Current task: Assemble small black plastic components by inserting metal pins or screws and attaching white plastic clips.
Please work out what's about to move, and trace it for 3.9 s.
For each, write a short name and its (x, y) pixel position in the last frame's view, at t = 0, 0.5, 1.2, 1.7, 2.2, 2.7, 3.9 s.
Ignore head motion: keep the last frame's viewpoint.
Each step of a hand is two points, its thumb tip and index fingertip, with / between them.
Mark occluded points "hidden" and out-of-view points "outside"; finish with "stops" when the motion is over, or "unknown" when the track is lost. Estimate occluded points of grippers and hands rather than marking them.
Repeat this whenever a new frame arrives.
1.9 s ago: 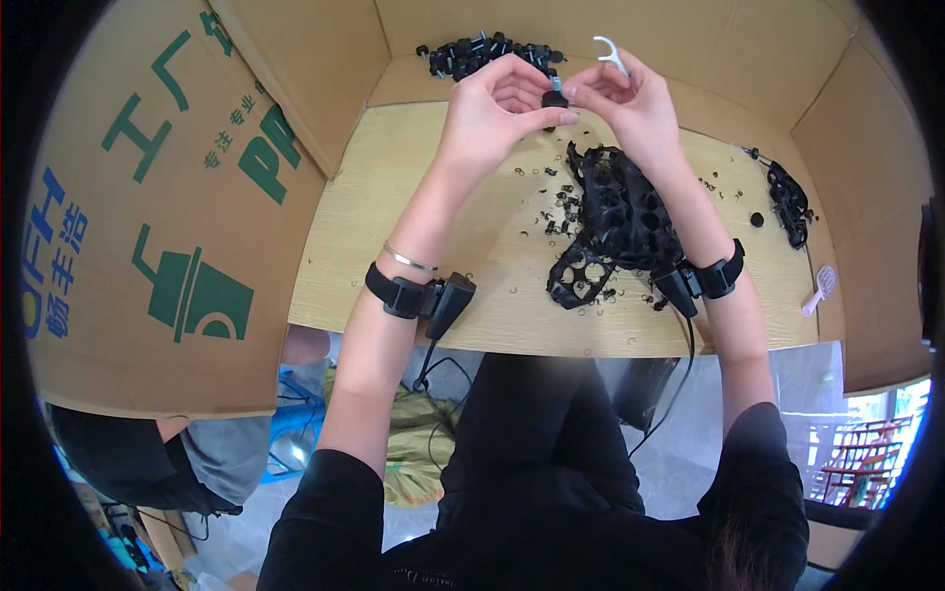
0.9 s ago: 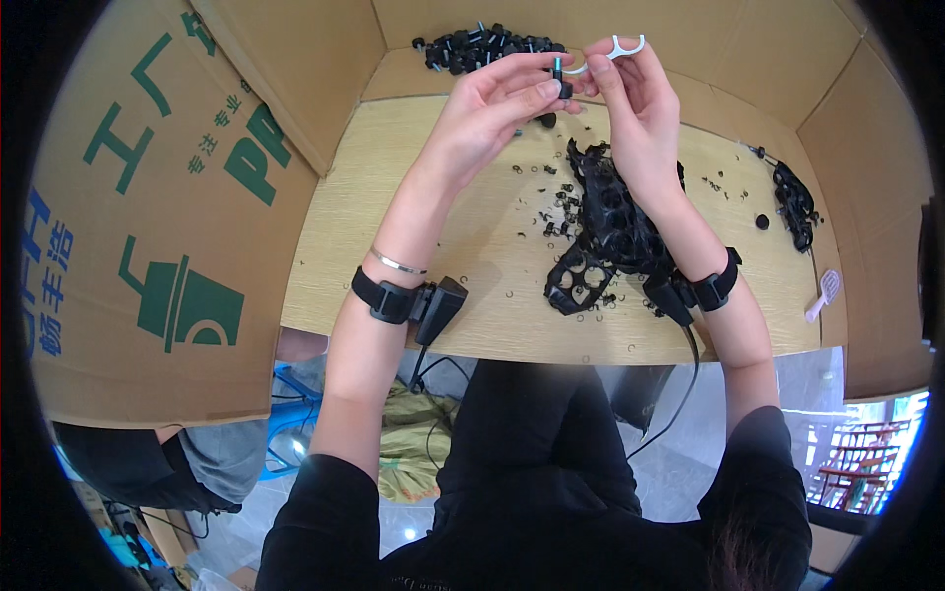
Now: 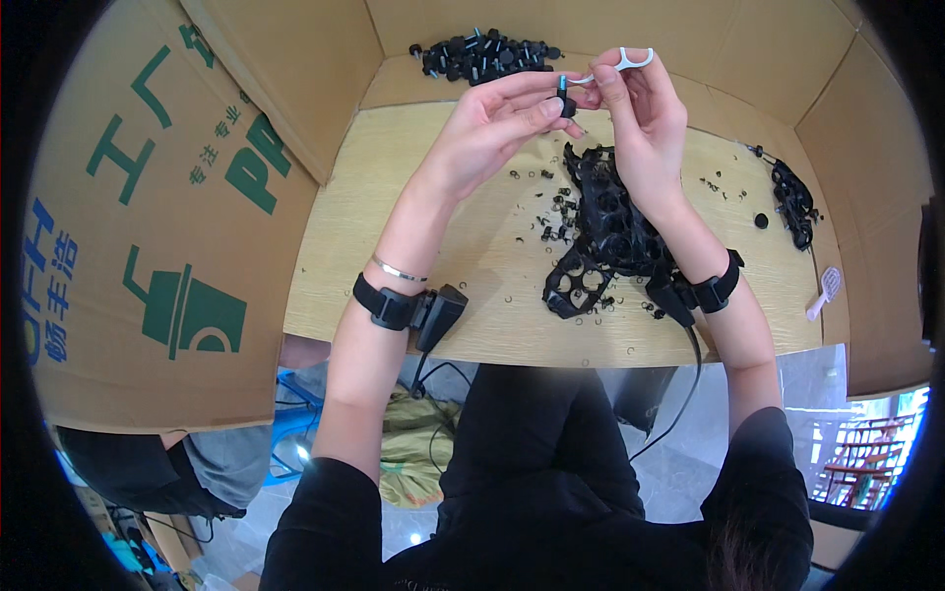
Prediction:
white dental floss pick: (617, 66) (619, 67) (618, 70) (596, 95) (692, 127) (677, 151) (746, 35)
black rubber foot with threaded bolt: (564, 102) (566, 104) (568, 106) (581, 132) (602, 144) (607, 158) (634, 42)
left hand: (550, 104)/(573, 78) (552, 106)/(572, 78) (559, 111)/(581, 82) (566, 125)/(590, 109) (599, 157)/(614, 113) (605, 179)/(617, 129) (628, 59)/(632, 22)
right hand: (604, 71)/(601, 66) (603, 70)/(600, 65) (602, 75)/(599, 70) (581, 96)/(580, 86) (669, 132)/(672, 114) (653, 156)/(654, 135) (688, 64)/(704, 37)

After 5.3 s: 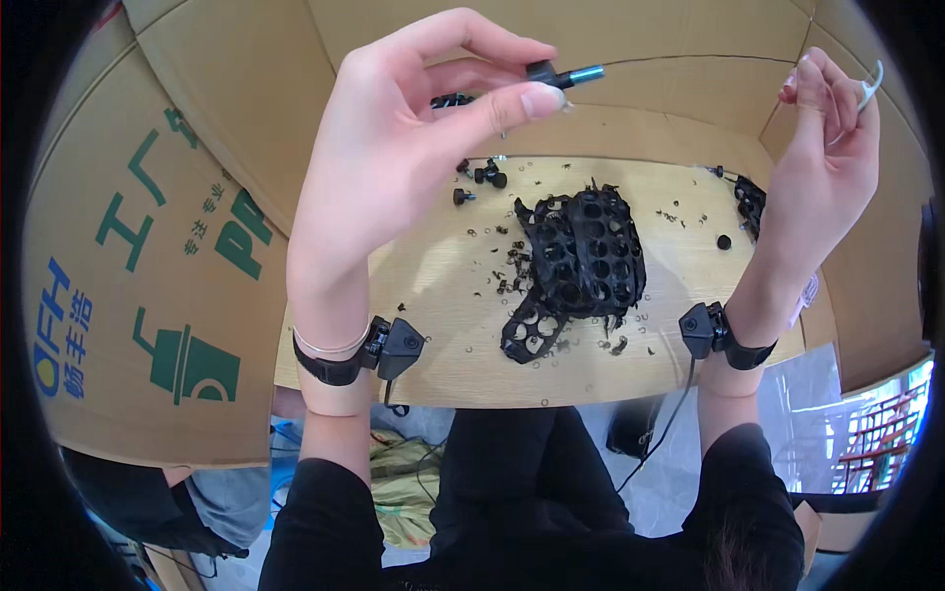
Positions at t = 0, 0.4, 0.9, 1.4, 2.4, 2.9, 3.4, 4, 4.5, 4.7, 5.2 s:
white dental floss pick: (867, 93) (692, 86) (723, 71) (833, 73) (796, 196) (869, 156) (724, 132) (620, 134) (604, 153) (594, 155) (598, 119)
black rubber foot with threaded bolt: (554, 77) (579, 106) (603, 122) (576, 71) (614, 138) (577, 93) (445, 68) hidden hidden hidden hidden
black rubber foot with threaded bolt: (462, 165) (462, 165) (462, 165) (462, 165) (462, 165) (462, 165) (462, 165) (460, 164) (460, 164) (456, 166) (463, 140)
left hand: (547, 107)/(544, 64) (561, 127)/(547, 70) (578, 129)/(621, 63) (562, 96)/(591, 41) (578, 105)/(589, 65) (556, 114)/(564, 53) (452, 68)/(458, 46) (492, 166)/(484, 156) (464, 174)/(464, 153) (459, 183)/(462, 162) (464, 159)/(460, 138)
right hand: (789, 63)/(797, 57) (615, 132)/(641, 85) (635, 103)/(677, 112) (749, 65)/(754, 55) (664, 135)/(754, 182) (764, 86)/(805, 161) unknown

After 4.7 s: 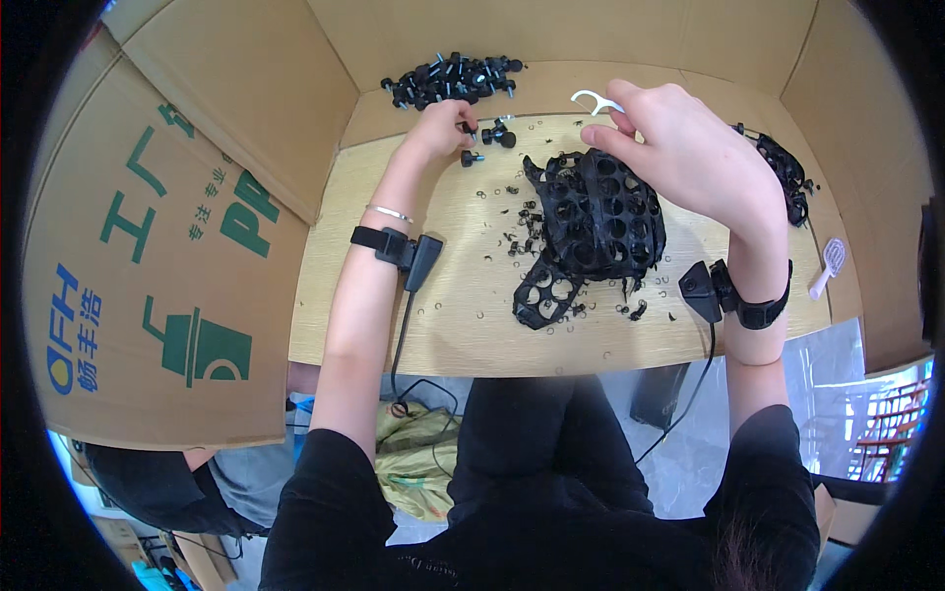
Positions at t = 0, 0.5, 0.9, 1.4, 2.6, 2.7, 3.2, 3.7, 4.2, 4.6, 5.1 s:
white dental floss pick: (602, 103) (602, 64) (616, 35) (628, 32) outside outside (665, 20) (670, 15) (799, 5) outside (727, 16)
black rubber foot with threaded bolt: (467, 129) (470, 100) (544, 67) (550, 35) (532, 11) outside (582, 52) (566, 63) (565, 20) (551, 12) (572, 10)
left hand: (470, 145)/(472, 124) (472, 119)/(466, 99) (570, 98)/(571, 4) (568, 67)/(551, 22) (539, 43)/outside (493, 22)/outside (562, 88)/(551, 26) (550, 77)/(550, 42) (542, 44)/(533, 8) (547, 36)/(535, 14) (583, 48)/(568, 1)
right hand: (602, 129)/(632, 130) (600, 102)/(624, 93) (595, 70)/(619, 40) (607, 45)/(621, 33) (740, 8)/(761, 32) (834, 31)/(831, 15) (611, 67)/(614, 34) (606, 43)/(621, 35) outside outside/(781, 41) (629, 34)/(664, 41)

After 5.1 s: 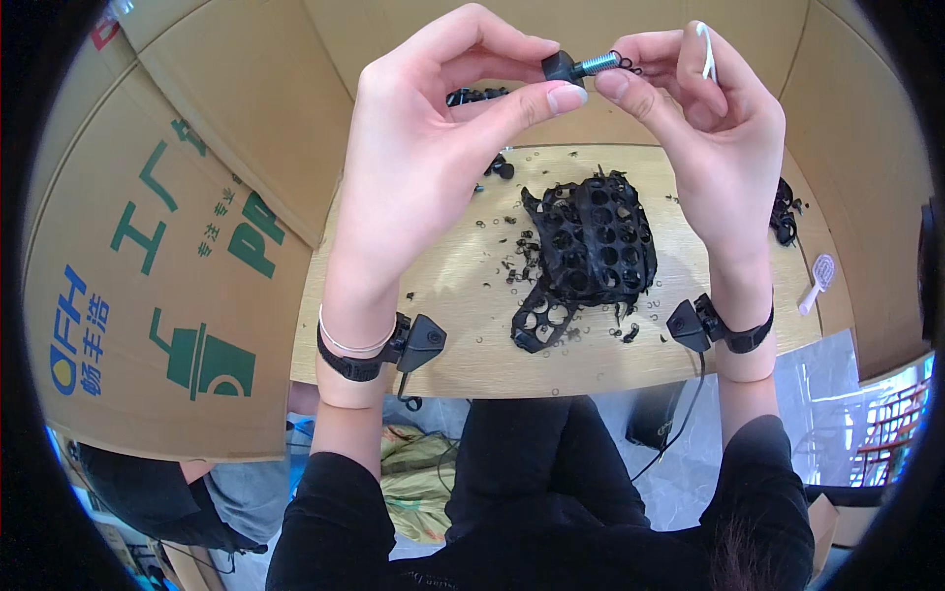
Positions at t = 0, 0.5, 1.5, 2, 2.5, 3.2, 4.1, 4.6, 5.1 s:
white dental floss pick: (709, 59) (808, 54) (818, 35) (760, 38) (701, 48) (599, 120) (621, 37) (687, 37) (633, 15)
black rubber foot with threaded bolt: (570, 69) (536, 60) (556, 63) (571, 76) (568, 69) (441, 127) hidden hidden hidden
black rubber foot with threaded bolt: (469, 189) (469, 189) (469, 189) (469, 189) (469, 189) (469, 189) (484, 118) (467, 86) (531, 128)
left hand: (578, 98)/(566, 52) (539, 87)/(522, 52) (545, 84)/(527, 48) (553, 85)/(549, 67) (562, 89)/(547, 63) (457, 139)/(443, 120) (528, 115)/(515, 60) (504, 109)/(497, 79) (546, 140)/(556, 82)
right hand: (620, 80)/(651, 85) (720, 40)/(763, 97) (727, 37)/(768, 76) (762, 52)/(767, 49) (607, 85)/(683, 105) (606, 155)/(615, 146) (584, 88)/(586, 50) (595, 81)/(603, 62) (606, 124)/(672, 87)

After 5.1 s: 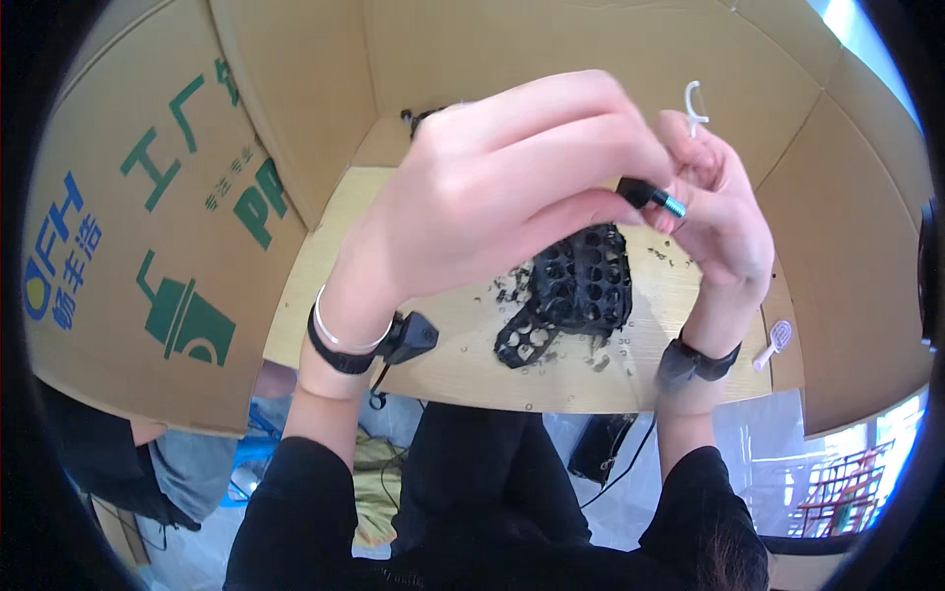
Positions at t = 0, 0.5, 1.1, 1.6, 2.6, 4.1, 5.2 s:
white dental floss pick: (694, 114) (745, 152) (765, 122) (777, 174) (804, 277) (821, 287) (816, 314)
black rubber foot with threaded bolt: (647, 195) (658, 152) (670, 152) (675, 179) (679, 255) (673, 274) (675, 268)
left hand: (616, 194)/(646, 159) (607, 165)/(644, 93) (626, 161)/(659, 122) (642, 167)/(652, 111) (665, 265)/(669, 140) (649, 318)/(651, 178) (658, 334)/(650, 171)
right hand: (655, 191)/(702, 172) (688, 188)/(707, 133) (727, 135)/(701, 135) (750, 170)/(718, 128) (767, 272)/(740, 226) (757, 299)/(740, 230) (752, 301)/(749, 262)

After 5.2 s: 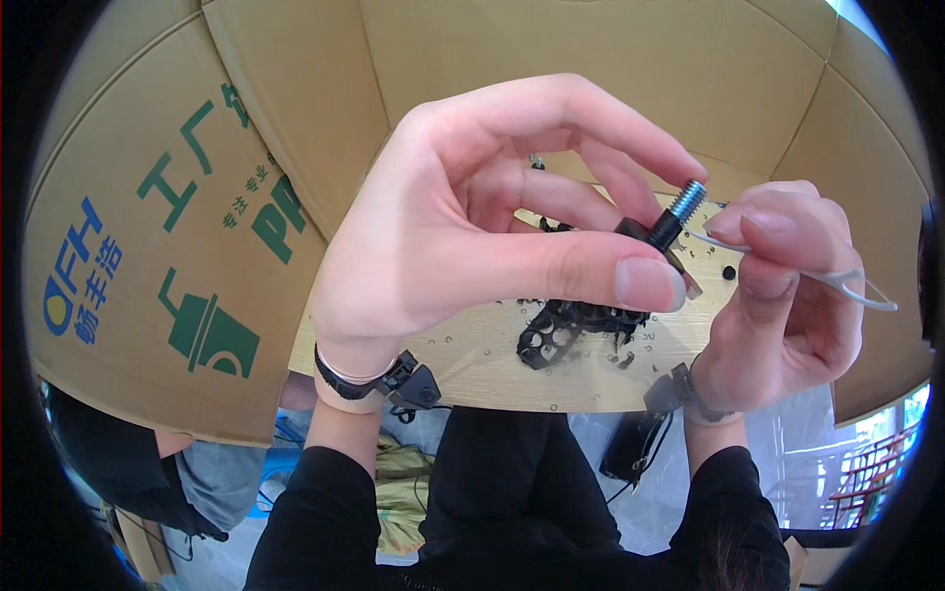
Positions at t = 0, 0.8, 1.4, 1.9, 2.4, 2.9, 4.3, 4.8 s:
white dental floss pick: (824, 278) (859, 229) (734, 248) (809, 153) (865, 177) (900, 221) (916, 211) (779, 135)
black rubber foot with threaded bolt: (659, 238) (648, 221) (623, 173) (649, 181) (650, 118) (611, 108) (612, 131) (647, 156)
left hand: (650, 310)/(636, 149) (641, 291)/(641, 130) (625, 195)/(622, 89) (612, 212)/(656, 142) (621, 158)/(624, 76) (587, 131)/(587, 72) (589, 142)/(587, 104) (629, 169)/(623, 130)
right hand: (749, 268)/(746, 230) (852, 249)/(785, 239) (681, 197)/(721, 228) (701, 158)/(760, 189) (761, 146)/(801, 192) (839, 156)/(854, 209) (879, 161)/(880, 196) (687, 158)/(718, 149)

